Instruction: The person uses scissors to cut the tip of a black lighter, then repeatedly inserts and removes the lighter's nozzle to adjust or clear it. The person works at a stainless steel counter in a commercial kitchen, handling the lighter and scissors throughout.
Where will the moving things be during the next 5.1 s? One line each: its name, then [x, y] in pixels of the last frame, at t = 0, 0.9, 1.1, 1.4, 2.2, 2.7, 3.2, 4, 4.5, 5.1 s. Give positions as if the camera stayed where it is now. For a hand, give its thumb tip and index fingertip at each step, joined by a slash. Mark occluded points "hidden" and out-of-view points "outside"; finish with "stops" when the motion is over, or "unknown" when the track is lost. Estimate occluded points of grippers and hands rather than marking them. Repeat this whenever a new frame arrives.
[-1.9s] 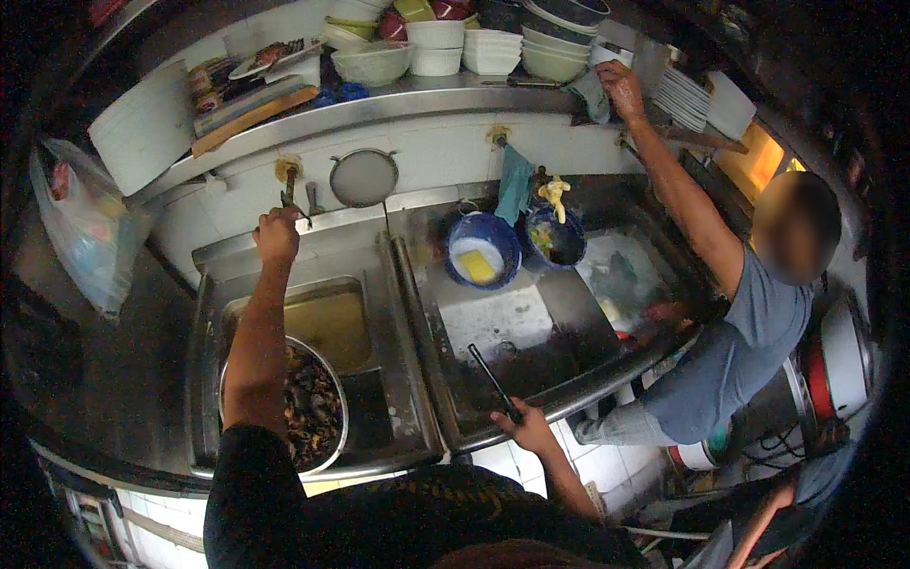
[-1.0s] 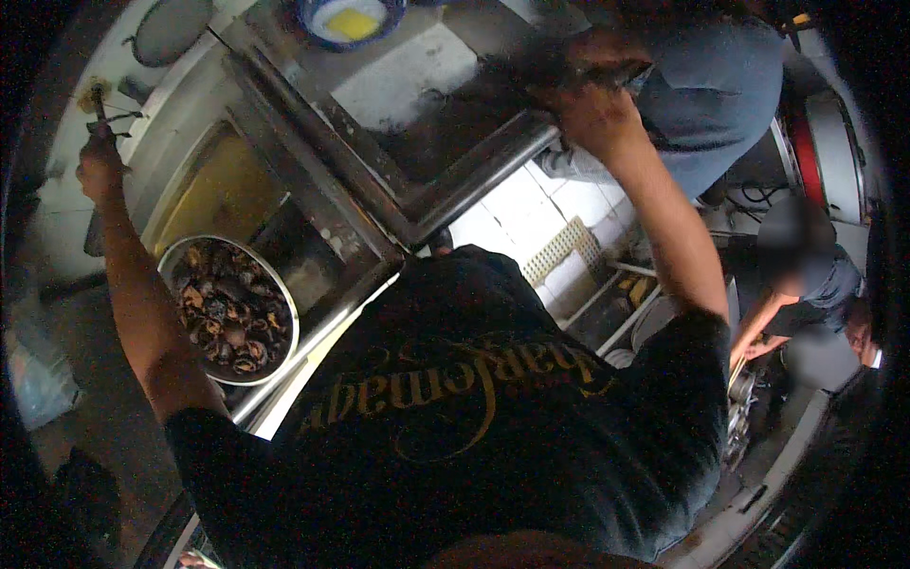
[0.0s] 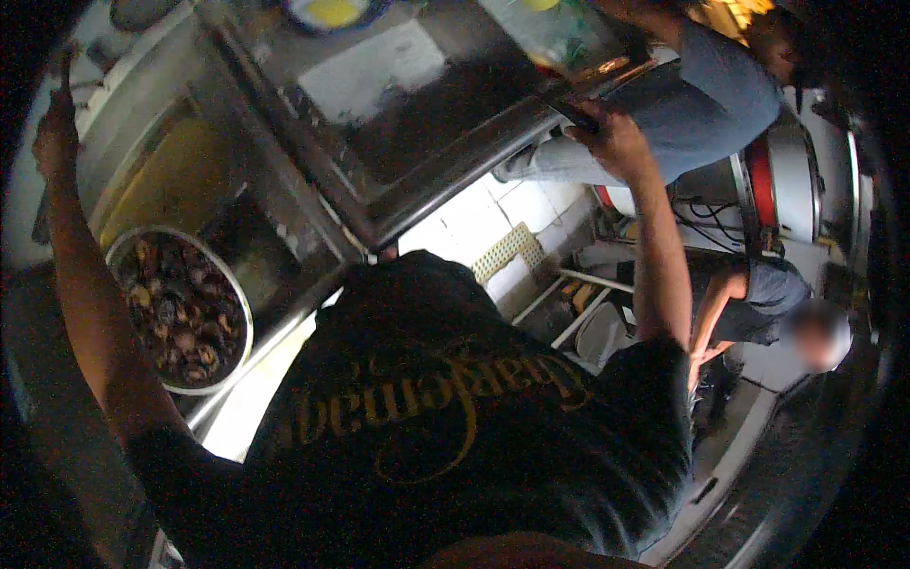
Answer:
long black lighter with orange trigger: [576, 115] [560, 137] [562, 136] [545, 127] [490, 137] [466, 137] [454, 146] [462, 106] [512, 122] [549, 144]
right hand: [568, 135]/[570, 111] [516, 117]/[546, 111] [518, 118]/[547, 112] [500, 132]/[527, 116] [457, 160]/[471, 143] [446, 172]/[453, 161] [441, 181]/[444, 167] [453, 138]/[443, 113] [502, 141]/[486, 134] [502, 139]/[520, 141]

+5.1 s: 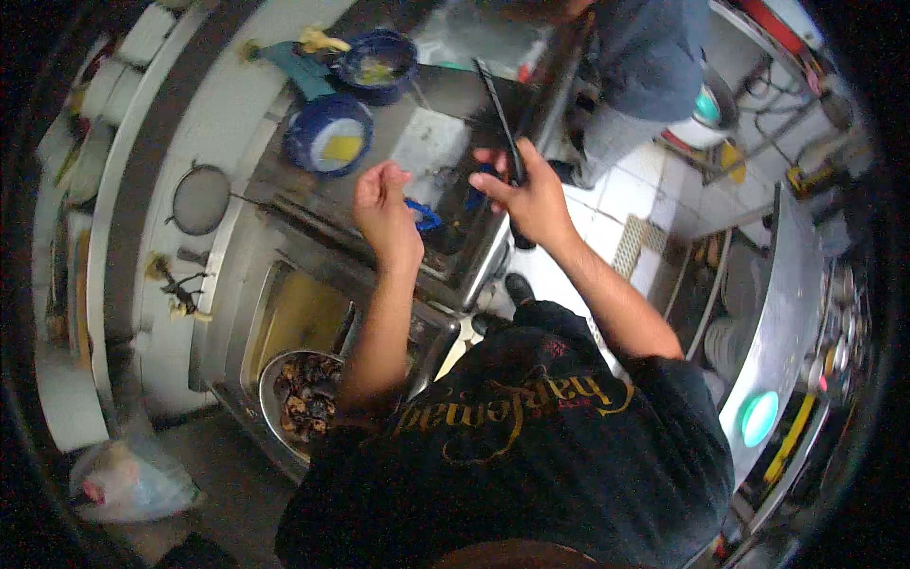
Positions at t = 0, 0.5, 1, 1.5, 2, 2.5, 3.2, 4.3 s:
long black lighter with orange trigger: [515, 154] [540, 170] [512, 206] [624, 196] [595, 257] [588, 242] [669, 245] [685, 247]
blue-handled scissors: [429, 216] [451, 221] [500, 276] [499, 256] [535, 220] [528, 214] [552, 251] [584, 241]
left hand: [390, 167]/[391, 165] [371, 174]/[363, 169] [509, 279]/[498, 268] [504, 241]/[504, 239] [549, 203]/[536, 194] [562, 200]/[551, 189] [600, 259]/[597, 251] [610, 235]/[603, 235]
right hand: [473, 178]/[494, 168] [518, 193]/[537, 182] [524, 241]/[520, 209] [611, 206]/[607, 205] [564, 281]/[581, 261] [553, 271]/[571, 254] [678, 251]/[665, 233] [713, 257]/[684, 226]

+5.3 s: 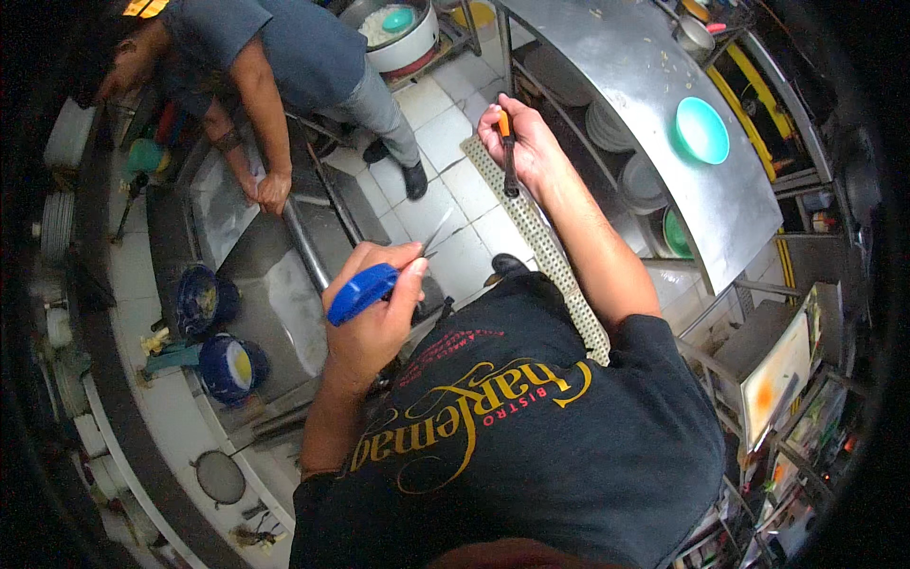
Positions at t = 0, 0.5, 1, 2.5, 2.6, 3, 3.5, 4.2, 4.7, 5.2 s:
long black lighter with orange trigger: [506, 139] [504, 137] [500, 127] [445, 85] [447, 86] [462, 64] [465, 40] [580, 99] [711, 229] [712, 221]
blue-handled scissors: [384, 275] [422, 273] [415, 271] [348, 237] [352, 238] [393, 243] [365, 229] [385, 216] [561, 211] [617, 231]
left hand: [415, 265]/[415, 252] [434, 256]/[436, 237] [426, 255]/[426, 236] [371, 234]/[367, 227] [368, 232]/[364, 226] [391, 227]/[385, 220] [402, 223]/[393, 211] [415, 209]/[414, 199] [575, 221]/[573, 216] [625, 236]/[627, 234]
right hand: [501, 94]/[493, 105] [509, 79]/[504, 88] [503, 69]/[503, 77] [489, 24]/[446, 43] [489, 28]/[446, 46] [507, 25]/[446, 23] [516, 6]/outside [603, 86]/[566, 89] [713, 223]/[718, 231] [729, 193]/[755, 189]

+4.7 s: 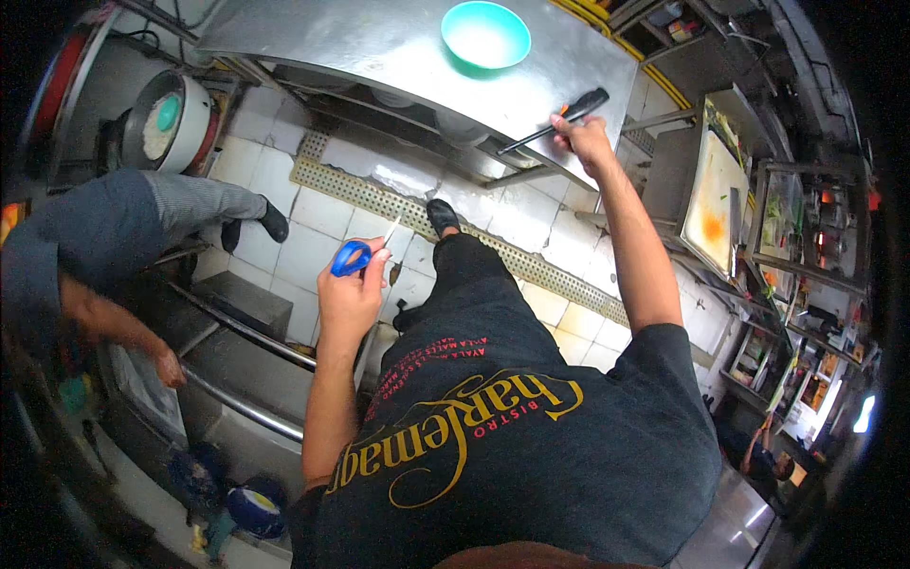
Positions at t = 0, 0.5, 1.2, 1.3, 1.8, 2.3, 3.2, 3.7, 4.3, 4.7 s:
blue-handled scissors: [364, 253] [446, 205] [492, 210] [497, 203] [503, 197] [509, 196] [519, 209] [514, 205] [510, 205] [499, 192]
left hand: [382, 253]/[380, 246] [458, 204]/[459, 199] [509, 206]/[508, 202] [512, 198]/[509, 192] [512, 194]/[511, 190] [515, 193]/[511, 187] [526, 196]/[529, 194] [531, 200]/[528, 195] [523, 198]/[522, 193] [515, 191]/[513, 182]
right hand: [553, 118]/[563, 121] [554, 75]/[583, 52] [549, 67]/[573, 44] [550, 66]/[574, 42] [549, 64]/[570, 39] stops

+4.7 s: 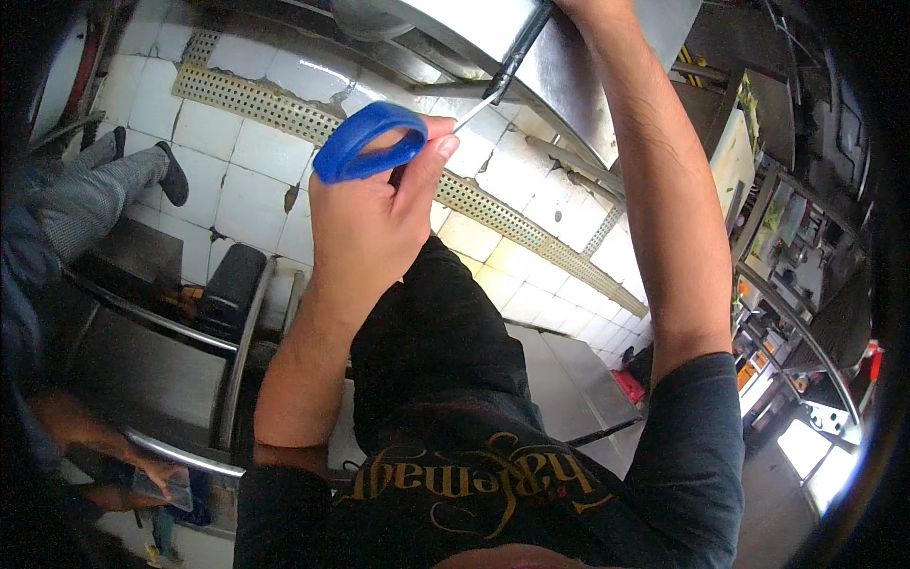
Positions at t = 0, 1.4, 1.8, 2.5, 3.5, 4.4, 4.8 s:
long black lighter with orange trigger: [539, 18] [710, 109] [761, 221] [751, 253] [752, 261] [730, 248] [735, 248]
blue-handled scissors: [405, 147] [795, 347] hidden [849, 375] [850, 376] [853, 339] [845, 371]
left hand: [444, 147]/[443, 126] [785, 265]/[790, 253] unknown
right hand: outside [705, 144]/[714, 120] [763, 255]/[748, 207] [743, 248]/[749, 239] [744, 260]/[760, 258] [722, 255]/[729, 249] [724, 255]/[738, 247]

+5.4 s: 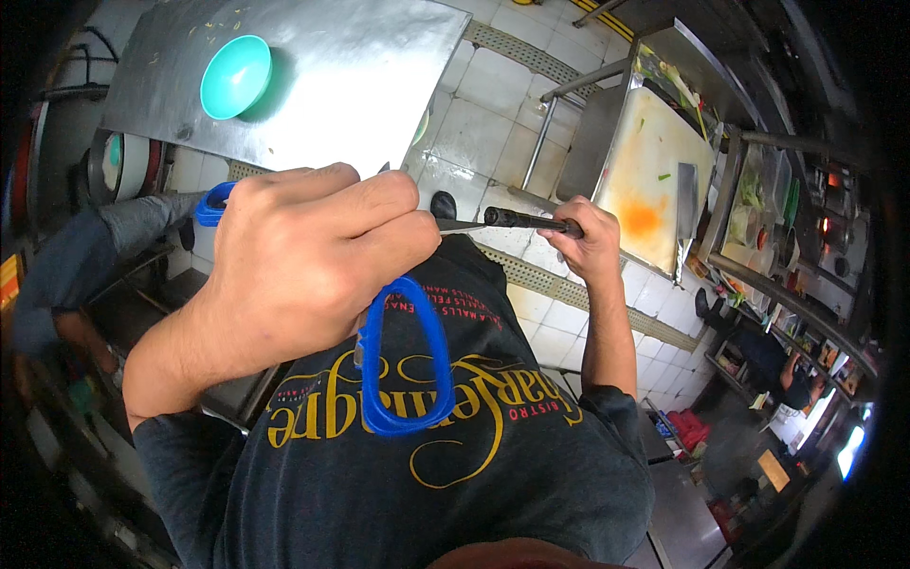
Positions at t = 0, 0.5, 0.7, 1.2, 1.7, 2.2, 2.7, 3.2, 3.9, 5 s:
long black lighter with orange trigger: [549, 223] [466, 180] [449, 181] [464, 175] [454, 185] [427, 207] [414, 205] [411, 203] [411, 206] [417, 173]
blue-handled scissors: [391, 270] [317, 208] [328, 229] [344, 216] [337, 219] [352, 226] [355, 223] [356, 223] [363, 215] [236, 275]
left hand: [386, 250]/[402, 233] [330, 199]/[326, 197] [337, 220]/[334, 217] [345, 216]/[342, 209] [346, 221]/[334, 204] [356, 218]/[348, 202] [354, 211]/[351, 198] [359, 219]/[352, 200] [355, 212]/[353, 195] [269, 237]/[251, 229]
right hand: [538, 231]/[558, 218] [475, 195]/[489, 185] [455, 187]/[471, 183] [464, 181]/[487, 176] [459, 192]/[482, 197] [429, 206]/[434, 234] [417, 200]/[422, 237] [415, 199]/[416, 236] [419, 200]/[416, 241] [421, 190]/[403, 178]

